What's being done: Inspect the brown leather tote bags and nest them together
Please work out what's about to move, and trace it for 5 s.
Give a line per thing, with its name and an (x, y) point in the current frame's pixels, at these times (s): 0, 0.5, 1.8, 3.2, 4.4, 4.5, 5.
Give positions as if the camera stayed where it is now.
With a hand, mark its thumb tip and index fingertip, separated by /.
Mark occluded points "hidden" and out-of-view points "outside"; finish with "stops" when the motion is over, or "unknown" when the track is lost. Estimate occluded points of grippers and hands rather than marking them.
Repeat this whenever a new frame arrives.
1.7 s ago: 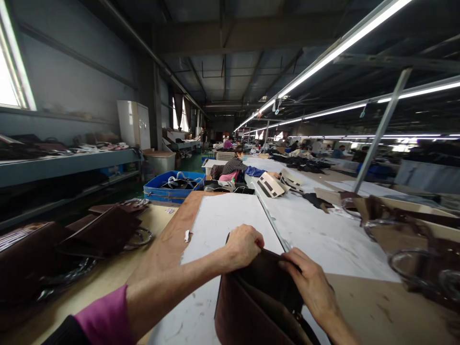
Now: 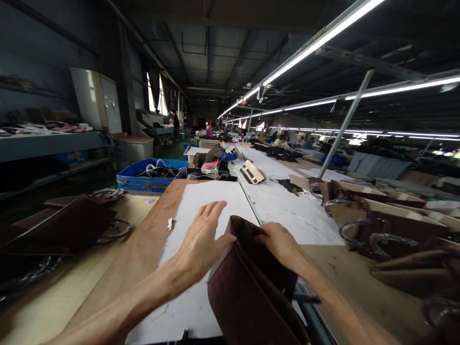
brown leather tote bag: (252, 283) (261, 277) (237, 275) (245, 275) stops
left hand: (231, 241)/(231, 211) (250, 323)/(230, 264) (214, 262)/(225, 256) (222, 250)/(226, 250) (227, 254)/(228, 260) (228, 254)/(229, 254) (238, 244)/(237, 239)
right hand: (259, 238)/(261, 243) (273, 244)/(275, 245) (268, 249)/(250, 233) (258, 237)/(260, 244) (260, 232)/(258, 239) stops

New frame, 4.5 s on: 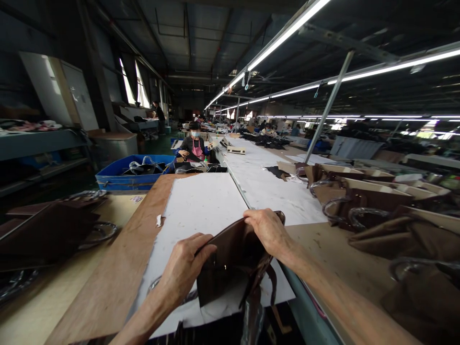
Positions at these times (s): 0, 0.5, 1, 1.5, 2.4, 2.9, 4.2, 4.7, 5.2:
brown leather tote bag: (234, 264) (236, 260) (237, 258) (236, 265) (243, 279) (232, 281) (257, 288) (253, 281) (247, 278)
left hand: (215, 245)/(217, 244) (226, 233)/(226, 229) (230, 228)/(225, 232) (240, 221)/(238, 223) (223, 227)/(226, 234) (220, 228)/(223, 235) (225, 234)/(227, 237) (225, 231)/(226, 234) (227, 228)/(231, 220)
right hand: (248, 219)/(246, 227) (248, 217)/(245, 224) (247, 218)/(248, 225) (258, 218)/(254, 205) (272, 232)/(258, 212) (254, 223)/(246, 218) (260, 239)/(259, 242) (255, 218)/(255, 225) (254, 215)/(253, 222)

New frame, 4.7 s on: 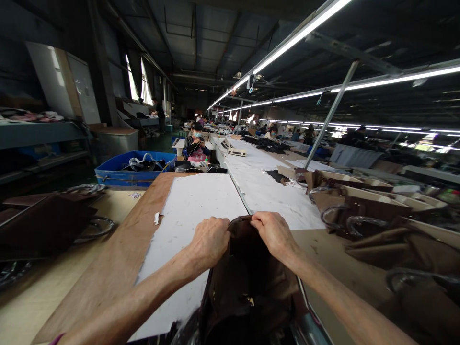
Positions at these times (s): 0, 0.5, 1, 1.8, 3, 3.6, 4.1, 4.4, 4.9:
brown leather tote bag: (250, 285) (244, 280) (250, 282) (251, 280) (255, 279) (277, 282) stops
left hand: (225, 232)/(225, 236) (227, 229)/(230, 222) (236, 225)/(236, 225) (239, 224)/(242, 224) (239, 223)/(245, 223) (244, 226)/(252, 226) (247, 227)/(254, 228) (242, 222)/(248, 224) (243, 224)/(254, 227)
right hand: (255, 221)/(255, 228) (254, 218)/(252, 224) (257, 220)/(255, 227) (256, 219)/(254, 224) (278, 239)/(278, 243) (286, 235)/(284, 240) (272, 228)/(270, 226) (272, 226)/(274, 232) (270, 224)/(274, 232)

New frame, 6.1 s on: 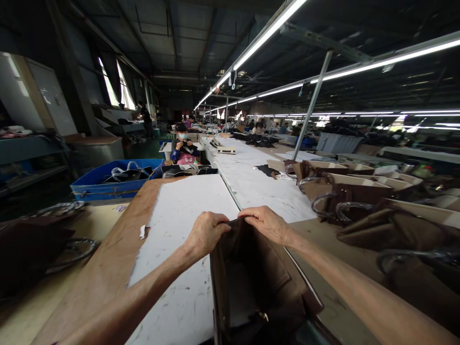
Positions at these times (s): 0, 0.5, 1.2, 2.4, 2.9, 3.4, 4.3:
brown leather tote bag: (259, 287) (251, 288) (239, 295) (260, 299) (258, 295) (253, 292) (220, 278)
left hand: (227, 229)/(229, 236) (224, 229)/(228, 233) (225, 230)/(229, 233) (219, 230)/(220, 235) (222, 232)/(224, 238) (219, 231)/(222, 236) (211, 238)/(216, 227)
right hand: (247, 221)/(238, 222) (243, 222)/(236, 226) (233, 226)/(233, 232) (305, 266)/(317, 289) (281, 242)/(293, 257) (238, 222)/(240, 224) (254, 234)/(260, 236)

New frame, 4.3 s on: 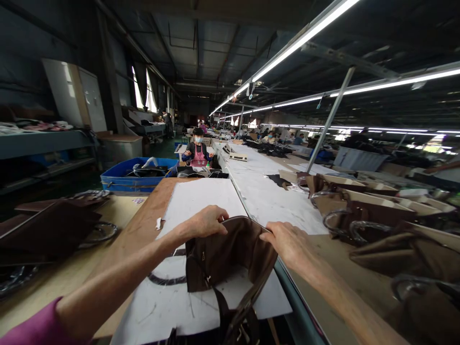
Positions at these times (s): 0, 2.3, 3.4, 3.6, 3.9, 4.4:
brown leather tote bag: (230, 268) (269, 283) (223, 267) (228, 265) (230, 269) (232, 260)
left hand: (225, 232)/(229, 224) (224, 266)/(227, 248) (188, 222)/(192, 224) (196, 221)/(201, 220) (215, 226)/(226, 220) (247, 248)/(254, 241)
right hand: (263, 234)/(269, 237) (274, 256)/(258, 246) (250, 282)/(247, 294) (272, 286)/(272, 290) (271, 259)/(277, 245) (267, 253)/(266, 245)

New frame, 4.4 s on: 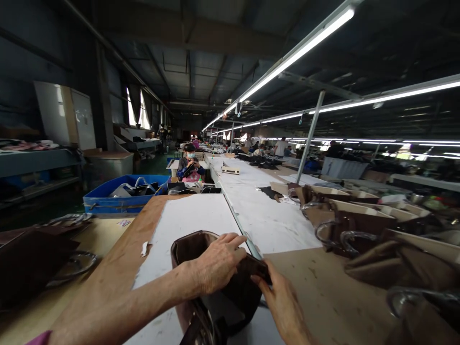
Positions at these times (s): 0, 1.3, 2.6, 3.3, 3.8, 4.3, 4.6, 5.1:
brown leather tote bag: (221, 286) (215, 297) (220, 290) (219, 292) stops
left hand: (236, 271)/(243, 262) (210, 250)/(216, 248) (211, 242)/(214, 245) (212, 241)/(214, 245) (212, 243)/(214, 246) (211, 243)/(213, 247) (211, 243)/(212, 247) (212, 241)/(212, 242)
right hand: (258, 274)/(256, 265) (253, 268)/(255, 256) (257, 254)/(256, 257) (261, 254)/(256, 248) (241, 257)/(245, 248) (238, 245)/(239, 250) (233, 244)/(234, 253) (228, 241)/(225, 246)

